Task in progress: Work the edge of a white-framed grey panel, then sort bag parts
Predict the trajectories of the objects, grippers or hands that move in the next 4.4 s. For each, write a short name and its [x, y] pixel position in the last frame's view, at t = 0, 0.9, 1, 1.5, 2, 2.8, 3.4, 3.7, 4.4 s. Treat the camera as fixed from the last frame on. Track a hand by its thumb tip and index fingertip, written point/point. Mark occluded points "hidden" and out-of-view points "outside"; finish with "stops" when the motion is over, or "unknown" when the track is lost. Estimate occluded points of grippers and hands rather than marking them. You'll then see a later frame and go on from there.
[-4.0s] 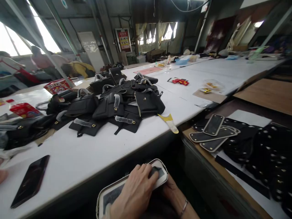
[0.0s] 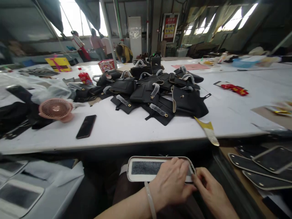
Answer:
left hand: [197, 190]/[189, 171] [124, 167]/[128, 166] [128, 169]/[135, 167] [131, 170]/[133, 169] [129, 170]/[133, 168] [126, 169]/[134, 165] [127, 167]/[134, 164] stops
right hand: [191, 174]/[197, 182] [144, 171]/[137, 170] [137, 172]/[131, 173] [137, 172]/[130, 174] [133, 171]/[130, 171] [133, 173]/[129, 171] [133, 173]/[129, 169] stops

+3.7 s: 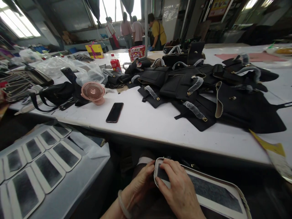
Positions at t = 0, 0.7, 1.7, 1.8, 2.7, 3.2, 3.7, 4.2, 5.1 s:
white-framed grey panel on black bag body: [197, 185] [199, 186] [201, 181] [201, 184] [193, 182] [195, 182] [192, 181] [192, 180] [196, 178]
left hand: [155, 166]/[161, 163] [157, 165]/[163, 164] [161, 162]/[161, 154] [161, 163]/[162, 154] [160, 163]/[159, 156] [212, 199]/[235, 208] [235, 208]/[242, 207] [235, 204]/[240, 202] [239, 205]/[250, 207]
right hand: [161, 175]/[158, 167] [163, 176]/[159, 169] [165, 176]/[162, 166] [165, 177]/[162, 167] [197, 185]/[193, 182] [245, 207]/[237, 213] [252, 207]/outside [254, 209]/outside [258, 213]/outside

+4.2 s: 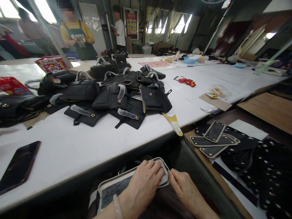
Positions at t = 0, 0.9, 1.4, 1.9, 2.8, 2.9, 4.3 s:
white-framed grey panel on black bag body: [134, 183] [135, 179] [138, 179] [135, 184] [135, 185] [135, 184] [132, 185]
left hand: [160, 178]/[162, 173] [159, 179]/[164, 174] [159, 183]/[162, 174] [159, 186]/[164, 175] [162, 183]/[166, 172] [163, 183]/[166, 172] [136, 168]/[144, 156]

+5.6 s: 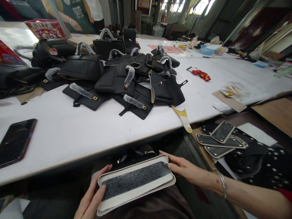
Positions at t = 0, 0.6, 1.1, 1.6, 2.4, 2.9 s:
left hand: [103, 182]/[106, 168] [85, 188]/[105, 167] [83, 186]/[102, 168] [117, 185]/[116, 172] [144, 166]/[152, 163] [148, 169]/[152, 166]
right hand: [168, 164]/[159, 152] [177, 156]/[162, 151] [178, 156]/[163, 153] [171, 162]/[167, 150] [161, 164]/[152, 160] [165, 168]/[153, 162]

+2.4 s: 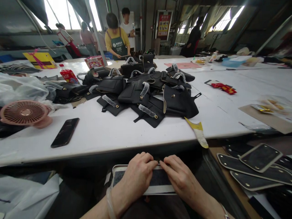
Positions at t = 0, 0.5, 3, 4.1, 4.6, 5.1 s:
white-framed grey panel on black bag body: [146, 178] [146, 178] [133, 181] [144, 180] [145, 181] [146, 183]
right hand: [168, 169]/[159, 164] [171, 174]/[159, 166] [122, 162]/[118, 166] [134, 157]/[139, 167] [127, 159]/[124, 171] [126, 166]/[124, 166]

